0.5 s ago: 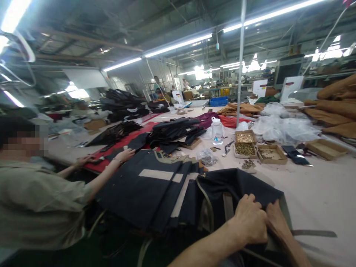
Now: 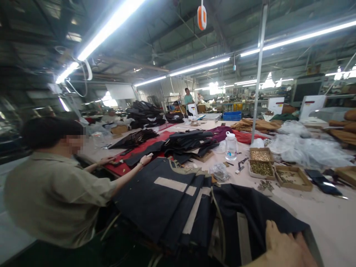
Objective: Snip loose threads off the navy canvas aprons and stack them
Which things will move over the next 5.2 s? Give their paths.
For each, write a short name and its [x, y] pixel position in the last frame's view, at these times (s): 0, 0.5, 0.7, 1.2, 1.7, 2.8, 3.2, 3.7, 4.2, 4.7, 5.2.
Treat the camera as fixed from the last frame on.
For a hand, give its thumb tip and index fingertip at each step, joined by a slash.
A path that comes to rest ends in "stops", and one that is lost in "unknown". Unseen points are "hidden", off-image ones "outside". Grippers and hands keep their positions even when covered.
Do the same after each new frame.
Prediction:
left hand: [295, 252]/[293, 243] [286, 257]/[279, 247] [283, 260]/[280, 249] [276, 248]/[283, 241] [288, 258]/[289, 242] [302, 252]/[288, 241] [299, 250]/[286, 239] [289, 246]/[282, 239] [286, 246]/[280, 239] [285, 247]/[279, 238] [288, 252]/[281, 243]

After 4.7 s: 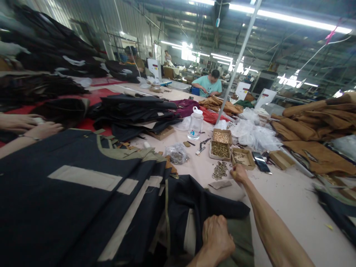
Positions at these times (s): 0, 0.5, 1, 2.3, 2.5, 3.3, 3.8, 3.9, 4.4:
left hand: [230, 239]/[225, 229] [232, 243]/[227, 234] [234, 244]/[234, 236] [235, 242]/[235, 236] [234, 239]/[234, 236] [228, 235]/[232, 234] [225, 234]/[227, 231] stops
right hand: [233, 170]/[232, 171] [238, 170]/[237, 175] [256, 243]/[256, 246] [245, 242]/[245, 240] [244, 241]/[247, 239] [247, 250]/[242, 247] [251, 211]/[250, 212] [250, 193]/[248, 194] unknown

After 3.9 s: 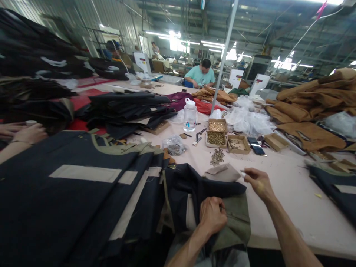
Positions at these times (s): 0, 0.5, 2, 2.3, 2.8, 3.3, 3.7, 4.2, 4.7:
left hand: [222, 211]/[224, 208] [222, 212]/[224, 208] [230, 214]/[232, 210] [232, 216]/[232, 208] [230, 219]/[232, 213] [228, 209]/[230, 206] [228, 204]/[226, 203] [230, 206]/[227, 207] [230, 210]/[232, 211]

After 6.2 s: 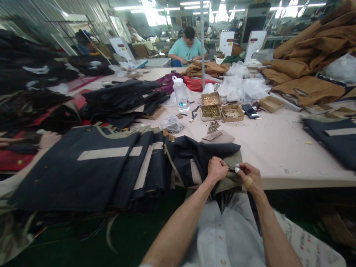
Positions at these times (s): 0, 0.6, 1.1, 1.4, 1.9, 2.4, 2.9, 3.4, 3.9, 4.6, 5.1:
small metal buckle: [232, 169] [232, 170] [230, 170] [229, 170] [228, 170] [227, 171] [225, 167] [224, 168] [223, 167] stops
left hand: [226, 167]/[227, 168] [226, 167]/[226, 167] [227, 168]/[226, 168] [226, 168]/[226, 168] [225, 167]/[226, 168] [224, 168]/[225, 168] [224, 168]/[225, 168] [224, 170]/[225, 168] [223, 170]/[224, 166] [223, 166]/[223, 162] [219, 163]/[219, 161]
right hand: [237, 169]/[236, 166] [238, 171]/[238, 168] [234, 171]/[233, 171] [232, 171]/[231, 171] [232, 171]/[230, 172] [229, 170]/[226, 170] [229, 171]/[226, 166] [227, 168]/[229, 171] [224, 167]/[227, 166] [224, 167]/[225, 164] [222, 167]/[221, 164]

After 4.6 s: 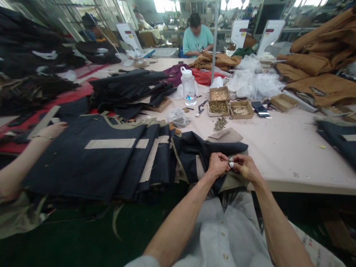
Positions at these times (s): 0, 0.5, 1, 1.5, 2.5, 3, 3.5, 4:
left hand: [228, 164]/[229, 160] [225, 161]/[225, 158] [222, 161]/[222, 159] [221, 164]/[223, 162] [222, 164]/[221, 162] [225, 163]/[220, 161] [222, 165]/[222, 163] [218, 166]/[221, 169]
right hand: [231, 165]/[231, 162] [229, 166]/[227, 162] [230, 167]/[230, 164] [229, 166]/[229, 164] [226, 164]/[225, 165] [229, 155]/[228, 155] [232, 162]/[230, 161] [239, 135]/[239, 133]

